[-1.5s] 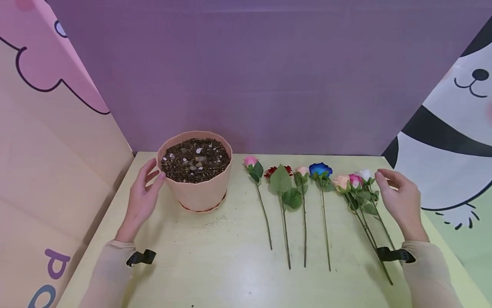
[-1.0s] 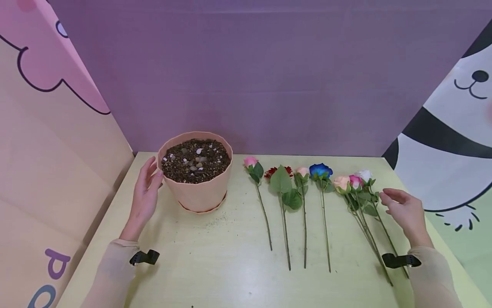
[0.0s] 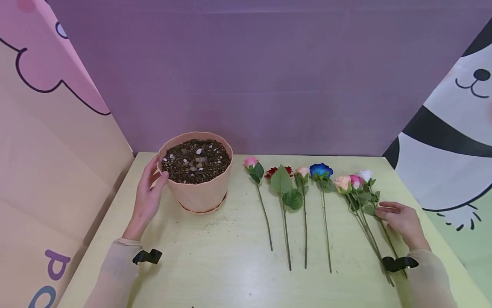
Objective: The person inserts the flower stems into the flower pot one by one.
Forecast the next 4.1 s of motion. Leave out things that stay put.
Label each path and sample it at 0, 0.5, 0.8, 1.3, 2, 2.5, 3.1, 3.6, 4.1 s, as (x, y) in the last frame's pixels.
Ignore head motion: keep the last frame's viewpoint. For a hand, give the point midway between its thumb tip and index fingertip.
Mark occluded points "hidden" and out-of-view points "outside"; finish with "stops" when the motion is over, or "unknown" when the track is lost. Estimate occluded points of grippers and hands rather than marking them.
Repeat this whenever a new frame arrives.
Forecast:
white rose: (378, 212) (379, 212) (379, 208) (378, 197) (369, 179) (361, 171) (339, 159) (328, 152) (318, 138)
right hand: (382, 205) (383, 206) (382, 202) (378, 188) (375, 172) (364, 168) (342, 161) (334, 149) (326, 137)

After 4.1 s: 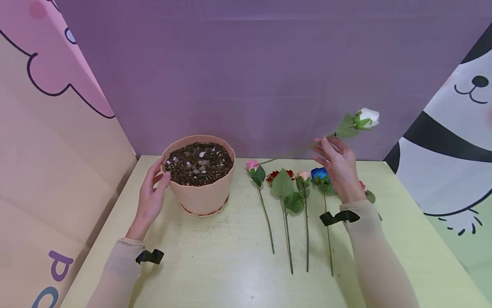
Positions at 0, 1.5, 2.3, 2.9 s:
white rose: (320, 142) (245, 121) (232, 119) (215, 114)
right hand: (327, 140) (254, 117) (242, 115) (220, 124)

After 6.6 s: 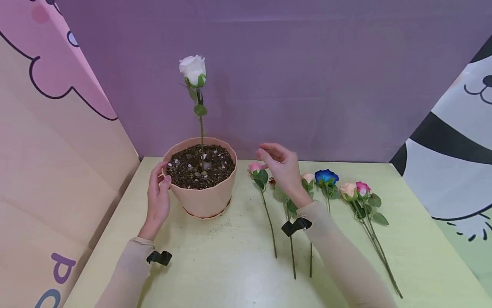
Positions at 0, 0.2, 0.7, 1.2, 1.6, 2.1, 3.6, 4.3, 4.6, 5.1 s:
hot pink rose: (372, 228) (372, 228) (372, 228) (372, 228) (372, 228) (372, 228) (373, 229) (374, 222) (375, 218) (376, 207)
right hand: (268, 150) (276, 155) (297, 171) (319, 178) (336, 184) (350, 193) (378, 218) (375, 213) (375, 208) (379, 199)

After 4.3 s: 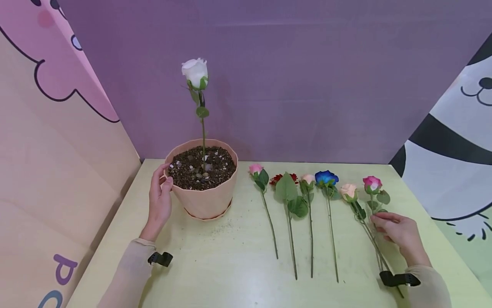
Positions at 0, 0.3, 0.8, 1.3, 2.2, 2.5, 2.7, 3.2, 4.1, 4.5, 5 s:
hot pink rose: (374, 222) (375, 218) (375, 207) (372, 194) (357, 174) (352, 167) (346, 163) (336, 152) (310, 129) (293, 124) (265, 120)
right hand: (375, 214) (375, 209) (379, 199) (377, 189) (364, 170) (358, 163) (352, 159) (341, 149) (316, 128) (300, 119) (274, 117)

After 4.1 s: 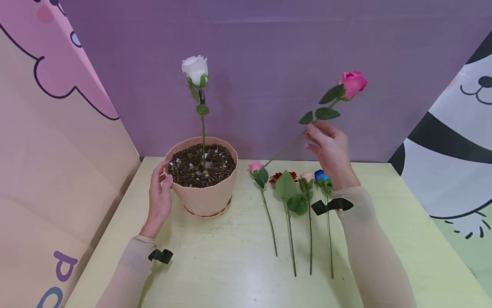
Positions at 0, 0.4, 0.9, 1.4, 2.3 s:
hot pink rose: (310, 127) (293, 121) (266, 117) (250, 113) (222, 111)
right hand: (316, 126) (300, 117) (273, 115) (255, 115) (230, 126)

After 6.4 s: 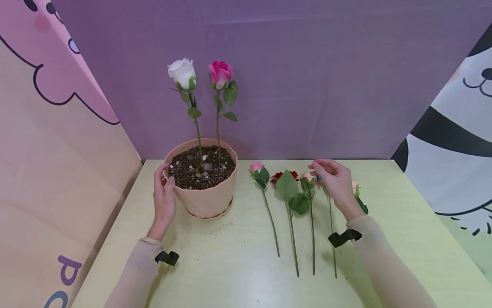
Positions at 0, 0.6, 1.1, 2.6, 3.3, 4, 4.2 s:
peach rose: (363, 208) (363, 208) (363, 208) (377, 238) (374, 232) (370, 222) (368, 217)
right hand: (319, 163) (352, 175) (365, 191) (369, 215) (370, 213) (368, 203) (367, 199)

